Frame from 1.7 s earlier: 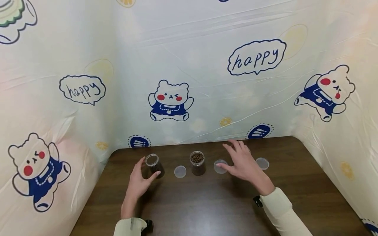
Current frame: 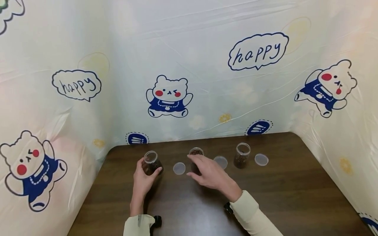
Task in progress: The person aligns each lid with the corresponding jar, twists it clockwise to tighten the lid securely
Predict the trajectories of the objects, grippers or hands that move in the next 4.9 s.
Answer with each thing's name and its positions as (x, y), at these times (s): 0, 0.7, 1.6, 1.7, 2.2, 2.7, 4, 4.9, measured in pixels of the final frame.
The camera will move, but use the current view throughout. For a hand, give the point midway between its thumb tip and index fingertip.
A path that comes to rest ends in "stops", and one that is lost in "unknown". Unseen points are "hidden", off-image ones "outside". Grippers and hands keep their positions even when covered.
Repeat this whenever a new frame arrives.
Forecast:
clear jar with dark contents: (153, 162) (153, 162) (153, 162) (153, 162) (153, 161) (153, 162) (181, 174) (197, 183)
round translucent plastic lid: (179, 168) (179, 168) (179, 168) (179, 168) (175, 170) (174, 171) (211, 182) (222, 185)
left hand: (147, 163) (149, 162) (149, 162) (148, 162) (150, 161) (150, 161) (179, 175) (197, 184)
right hand: (182, 166) (165, 171) (168, 170) (168, 169) (170, 171) (169, 172) (200, 182) (214, 185)

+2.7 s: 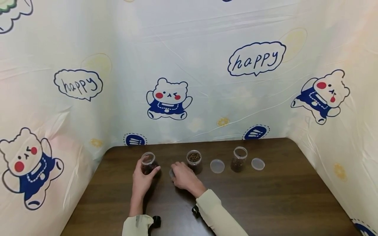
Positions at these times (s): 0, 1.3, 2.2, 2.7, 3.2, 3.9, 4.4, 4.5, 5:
clear jar with dark contents: (151, 163) (178, 175) (194, 185) (197, 188) stops
round translucent plastic lid: (172, 172) (209, 183) (219, 187) (221, 188) (220, 188) (221, 188) (223, 186) (224, 186) (224, 183)
left hand: (148, 162) (177, 176) (194, 186) (197, 188) stops
right hand: (166, 173) (198, 184) (211, 187) (213, 190) (213, 190) (216, 190) (218, 188) (218, 188) (217, 185)

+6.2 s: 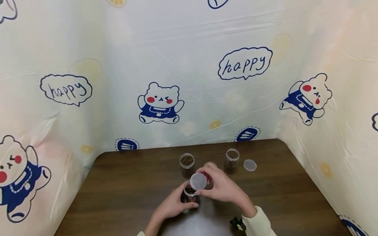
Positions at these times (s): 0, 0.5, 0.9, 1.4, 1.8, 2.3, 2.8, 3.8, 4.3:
round translucent plastic lid: (198, 182) (193, 186) stops
right hand: (190, 184) (184, 189) stops

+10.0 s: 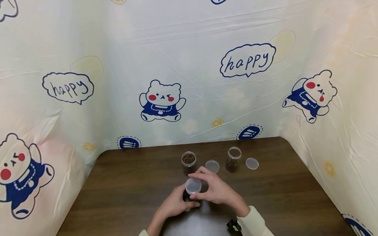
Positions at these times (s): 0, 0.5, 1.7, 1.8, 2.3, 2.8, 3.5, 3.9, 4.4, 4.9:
clear jar with dark contents: (192, 195) (193, 194) (194, 194) (194, 194) (193, 191) (184, 185) (172, 180) (166, 175) (161, 172) (155, 168)
round translucent plastic lid: (193, 186) (194, 185) (194, 185) (194, 186) (193, 183) (184, 176) (170, 171) (164, 167) (158, 164) (153, 161)
left hand: (194, 194) (194, 196) (194, 193) (194, 193) (192, 191) (184, 186) (169, 181) (161, 175) (155, 174) (150, 171)
right hand: (183, 187) (183, 188) (187, 191) (187, 191) (185, 188) (177, 182) (164, 176) (157, 171) (152, 168) (147, 164)

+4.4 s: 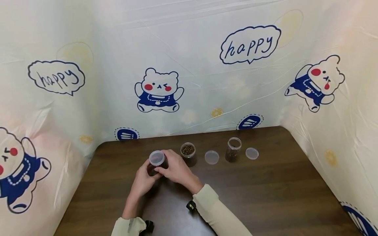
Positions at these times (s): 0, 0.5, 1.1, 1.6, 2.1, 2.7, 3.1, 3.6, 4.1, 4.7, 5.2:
clear jar with dark contents: (159, 165) (153, 161) stops
round translucent plastic lid: (157, 157) (150, 154) (148, 153) stops
left hand: (154, 166) (148, 164) (145, 162) (146, 161) (145, 160) (139, 157) (138, 154) (146, 151) (166, 154) (176, 155) (180, 154)
right hand: (150, 161) (145, 157) (143, 155) (143, 155) (143, 155) (147, 151) (149, 150) (164, 145) (186, 141) (196, 150) (199, 155)

